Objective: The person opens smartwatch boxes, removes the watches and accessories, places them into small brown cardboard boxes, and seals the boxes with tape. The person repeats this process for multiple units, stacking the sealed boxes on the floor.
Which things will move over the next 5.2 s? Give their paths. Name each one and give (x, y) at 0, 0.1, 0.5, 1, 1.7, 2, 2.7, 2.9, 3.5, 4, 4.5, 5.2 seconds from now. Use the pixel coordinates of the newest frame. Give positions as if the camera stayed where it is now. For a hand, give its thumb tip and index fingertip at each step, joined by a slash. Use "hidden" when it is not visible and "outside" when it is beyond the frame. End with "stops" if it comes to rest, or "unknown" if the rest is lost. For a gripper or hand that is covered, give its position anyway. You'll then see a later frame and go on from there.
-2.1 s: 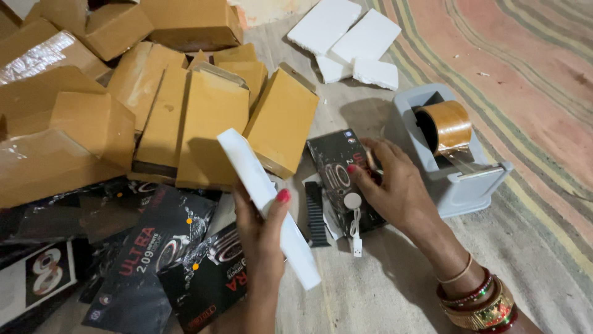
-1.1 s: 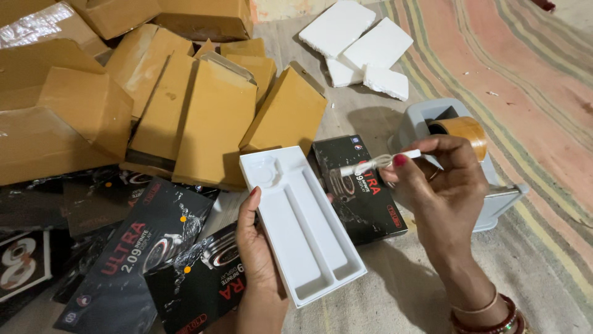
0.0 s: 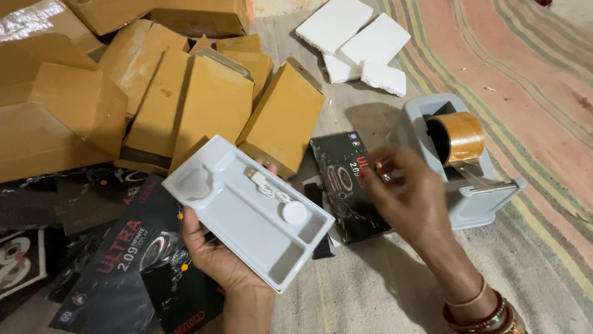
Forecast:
white plastic tray: (248, 212) (240, 212) (244, 213) (267, 212) (263, 210) (239, 212) (242, 212) (264, 215) (267, 213) (269, 214) (318, 225) (334, 235)
white charging cable: (276, 196) (267, 193) (273, 198) (297, 202) (302, 202) (281, 205) (283, 209) (302, 215) (306, 215) (307, 218) (349, 243) (361, 262)
black ribbed watch strap: (321, 237) (321, 237) (316, 207) (297, 174) (270, 235) (248, 236) (248, 239) (265, 240) (278, 258) (280, 269) (322, 290) (338, 295)
black watch strap with buckle: hidden hidden hidden hidden hidden (302, 192) (302, 189) (316, 163) (260, 223) (262, 224) (302, 236) (316, 242)
smartwatch body: (385, 169) (385, 169) (385, 169) (385, 169) (385, 169) (385, 169) (385, 169) (385, 169) (386, 161) (387, 156) (407, 189) (408, 194)
left hand: (185, 208)/(223, 157) (178, 210)/(213, 161) (181, 207)/(224, 157) (215, 205)/(245, 173) (217, 207)/(249, 167) (175, 210)/(211, 163) (179, 212)/(211, 167) (207, 206)/(237, 172) (208, 201)/(240, 164) (209, 202)/(243, 163) (263, 192)/(295, 181) (289, 194)/(312, 191)
right hand: (366, 174)/(369, 161) (342, 200)/(344, 185) (305, 258)/(313, 236) (347, 201)/(335, 191) (296, 262)/(291, 245) (342, 205)/(339, 193) (313, 206)/(307, 190) (347, 175)/(342, 163) (370, 181)/(361, 157) (384, 160)/(391, 151) (467, 146)/(399, 162) (440, 145)/(386, 167)

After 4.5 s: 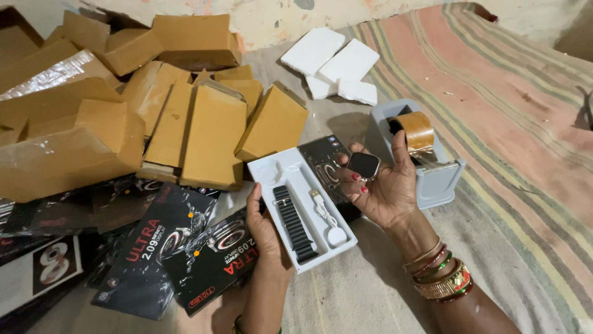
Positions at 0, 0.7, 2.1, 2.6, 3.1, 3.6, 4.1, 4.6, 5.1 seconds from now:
white plastic tray: (302, 208) (317, 216) (333, 232) (337, 247) (334, 240) (248, 199) (254, 198) (275, 200) (274, 199)
white charging cable: (327, 217) (338, 234) (351, 256) (356, 273) (354, 263) (281, 202) (285, 201) (294, 202) (302, 202)
black ribbed watch strap: (298, 238) (305, 244) (315, 257) (318, 267) (316, 261) (257, 227) (261, 227) (291, 236) (288, 243)
black watch strap with buckle: (290, 217) (302, 222) (318, 236) (325, 243) (321, 239) (244, 209) (249, 208) (280, 219) (272, 227)
smartwatch body: (363, 166) (371, 174) (351, 166) (337, 187) (328, 183) (213, 171) (218, 171) (248, 169) (238, 172)
white paper leaflet: (306, 186) (306, 186) (306, 186) (306, 186) (306, 186) (319, 204) (303, 197) (287, 189) (274, 206)
left hand: (255, 184)/(281, 174) (277, 184)/(296, 182) (308, 187)/(327, 195) (320, 193)/(338, 194) (309, 190)/(330, 192) (202, 182)/(223, 172) (210, 186)/(225, 176) (240, 185)/(255, 178) (231, 188)/(243, 179)
right hand: (403, 129)/(354, 146) (390, 133)/(351, 155) (353, 153)/(351, 153) (338, 176)/(332, 171) (336, 172)/(331, 166) (320, 200)/(322, 183) (323, 208)/(330, 201) (305, 195)/(309, 196) (333, 201)/(354, 153)

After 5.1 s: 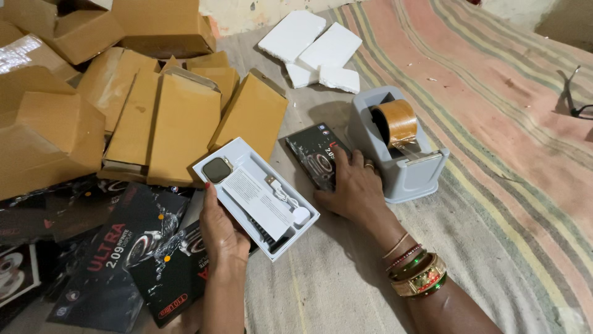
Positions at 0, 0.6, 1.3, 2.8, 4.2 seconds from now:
white plastic tray: (257, 197) (228, 191) hidden hidden hidden
black Ultra smartwatch box lid: (320, 156) (259, 185) (265, 181) (301, 193) (352, 162)
small brown cardboard box: (251, 115) (251, 115) (251, 115) (251, 115) (231, 212)
left hand: (210, 187)/(224, 176) (222, 185)/(246, 172) (233, 186)/(247, 178) (273, 190)/(270, 173) (202, 233)/(152, 169)
right hand: (319, 197)/(340, 146) (265, 238)/(268, 169) (282, 245)/(263, 180) (312, 187)/(322, 161) (340, 158)/(357, 136)

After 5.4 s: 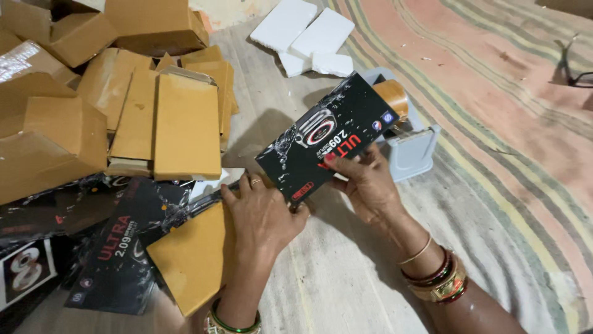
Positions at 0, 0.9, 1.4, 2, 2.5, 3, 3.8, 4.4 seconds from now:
black Ultra smartwatch box lid: (326, 139) (324, 152) (308, 164) (293, 176) (281, 188) (288, 178) (302, 157) hidden
small brown cardboard box: (202, 250) (192, 255) (191, 255) (180, 263) (181, 256) (201, 253) (291, 218) (287, 232)
left hand: (301, 206)/(273, 193) (302, 230)/(251, 167) (298, 228)/(241, 170) (271, 243)/(240, 167) (270, 243)/(254, 158) (288, 246)/(265, 159) (339, 174)/(280, 131) (321, 197)/(248, 120)
right hand: (330, 159)/(340, 137) (322, 179)/(335, 156) (305, 193)/(313, 171) (284, 209)/(284, 193) (301, 184)/(298, 162) (293, 211)/(289, 183) (360, 158)/(352, 133) (346, 174)/(330, 163)

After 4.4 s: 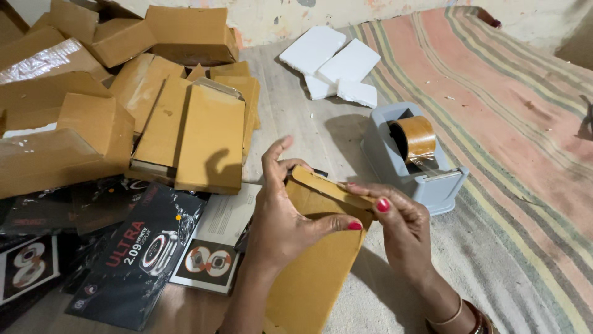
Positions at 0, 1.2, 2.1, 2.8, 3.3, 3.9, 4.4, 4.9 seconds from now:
small brown cardboard box: (313, 255) (307, 260) (299, 254) (285, 229) (279, 238) stops
strip of clear tape: hidden hidden hidden hidden (423, 169) (440, 177) (445, 205) (306, 191)
left hand: (354, 224)/(287, 139) (308, 181)/(305, 181) (310, 197)/(300, 173) (265, 174)/(264, 172) (262, 179)/(255, 189) (259, 173)/(249, 183) (265, 172)/(266, 171) (234, 166)/(266, 177)
right hand: (378, 203)/(361, 190) (345, 216)/(343, 193) (342, 194)/(333, 192) (322, 183)/(304, 170) (437, 161)/(452, 165) (469, 173)/(463, 176) (467, 200)/(471, 203) (348, 190)/(346, 183)

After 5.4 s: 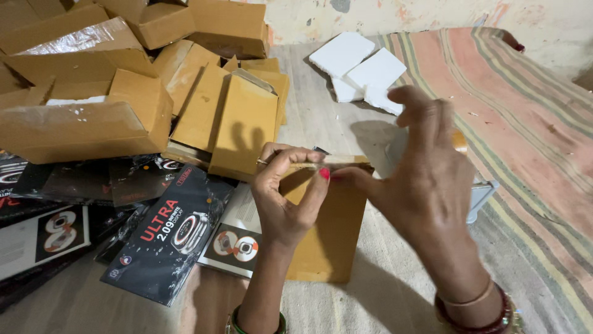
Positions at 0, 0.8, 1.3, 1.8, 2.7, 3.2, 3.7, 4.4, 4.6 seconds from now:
small brown cardboard box: (321, 221) (323, 224) (327, 224) (313, 218) (320, 209) (322, 208) (330, 209) (335, 209) (326, 209)
strip of clear tape: (332, 171) (318, 163) (327, 166) (314, 161) hidden hidden hidden hidden hidden
left hand: (323, 167)/(321, 160) (306, 161)/(316, 159) (325, 162)/(319, 166) (288, 154)/(289, 155) (281, 171)/(287, 176) (285, 173)/(290, 177) (197, 178)/(247, 159) (325, 187)/(307, 171) (288, 172)/(294, 166)
right hand: (345, 167)/(398, 101) (332, 176)/(330, 162) (335, 178)/(332, 169) (304, 218)/(316, 162) (328, 191)/(350, 159) (334, 191)/(359, 160) (411, 148)/(391, 152) (312, 203)/(322, 166) (353, 176)/(375, 153)

